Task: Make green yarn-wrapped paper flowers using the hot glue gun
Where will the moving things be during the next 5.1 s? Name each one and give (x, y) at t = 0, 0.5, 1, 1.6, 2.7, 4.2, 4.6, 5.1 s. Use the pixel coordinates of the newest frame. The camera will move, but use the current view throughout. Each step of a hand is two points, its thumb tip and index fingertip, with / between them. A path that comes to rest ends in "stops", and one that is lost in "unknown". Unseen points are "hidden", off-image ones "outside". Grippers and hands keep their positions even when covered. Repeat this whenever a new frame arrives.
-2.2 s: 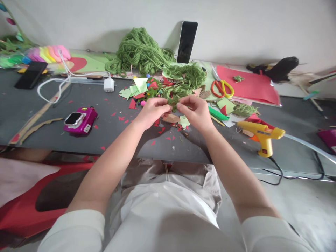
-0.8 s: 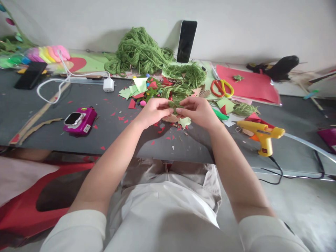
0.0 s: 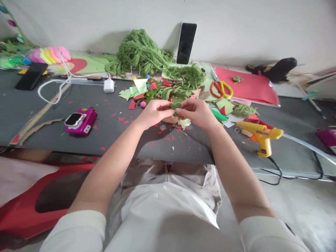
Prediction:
left hand: (176, 113)/(174, 114) (174, 112)/(173, 114) (174, 113)/(175, 114) (173, 111)/(172, 114) (174, 110)/(175, 110) (172, 110)/(173, 101) (166, 109)/(169, 100) (168, 108)/(170, 102)
right hand: (174, 111)/(181, 112) (174, 109)/(179, 111) (173, 111)/(179, 112) (176, 108)/(177, 110) (174, 110)/(179, 109) (179, 105)/(178, 103) (175, 110)/(173, 105) (171, 103)/(175, 113)

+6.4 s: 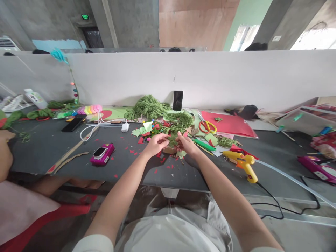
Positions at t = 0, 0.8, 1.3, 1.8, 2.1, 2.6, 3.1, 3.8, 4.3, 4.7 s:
right hand: (177, 131)/(176, 143) (170, 142)/(170, 144) (171, 142)/(171, 140) (172, 139)/(170, 138) (170, 143)/(169, 140) (171, 140)/(169, 139) (172, 142)/(172, 138) (172, 142)/(173, 143) stops

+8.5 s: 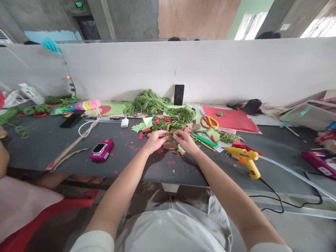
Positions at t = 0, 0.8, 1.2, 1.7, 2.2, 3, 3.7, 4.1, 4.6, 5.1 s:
green yarn-wrapped flower: (171, 137) (170, 136) (170, 136) (168, 135) (166, 133) (169, 136) (171, 141) (166, 137) (158, 129) (151, 129)
left hand: (170, 137)/(171, 134) (170, 136)/(169, 133) (169, 136)/(169, 133) (168, 135)/(166, 132) (165, 132)/(165, 130) (168, 135)/(169, 133) (171, 138)/(168, 144) (165, 131)/(158, 138) (158, 124)/(156, 128) (152, 123)/(152, 123)
right hand: (172, 136)/(175, 139) (174, 134)/(173, 137) (175, 133)/(173, 136) (180, 128)/(180, 133) (184, 127)/(186, 128) (172, 135)/(172, 137) (171, 141)/(178, 144) (171, 137)/(173, 139) (195, 120)/(194, 126) (189, 126)/(189, 127)

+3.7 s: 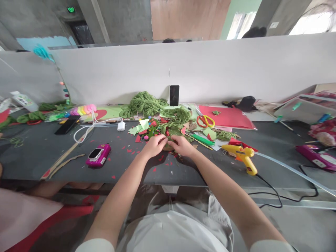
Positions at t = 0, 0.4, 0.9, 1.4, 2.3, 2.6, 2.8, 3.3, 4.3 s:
green yarn-wrapped flower: (169, 142) (163, 139) (155, 131) (148, 131) (160, 141) (161, 153) stops
left hand: (168, 140)/(166, 145) (161, 133)/(155, 141) (155, 126)/(153, 130) (148, 125)/(148, 125) (162, 137)/(163, 139) (169, 146)/(166, 150) (167, 141)/(167, 144) (179, 128)/(181, 127) (167, 130)/(168, 129)
right hand: (168, 142)/(175, 145) (167, 138)/(170, 140) (191, 120)/(190, 126) (186, 126)/(186, 128) (181, 136)/(185, 137) (183, 134)/(183, 135) (183, 130)/(184, 132) (182, 127)/(183, 129) (187, 125)/(188, 129)

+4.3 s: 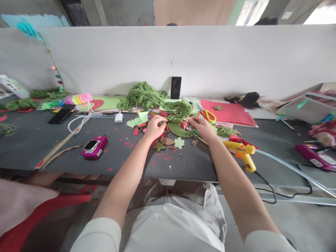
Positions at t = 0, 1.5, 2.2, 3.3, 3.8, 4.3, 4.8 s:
long green yarn strand: (175, 122) (171, 128) (158, 150) hidden hidden (139, 155) (147, 166)
left hand: (166, 124)/(168, 123) (164, 126)/(163, 124) (138, 175)/(142, 179) unknown
right hand: (188, 119)/(189, 123) (176, 131)/(174, 131) (175, 119)/(176, 116) unknown

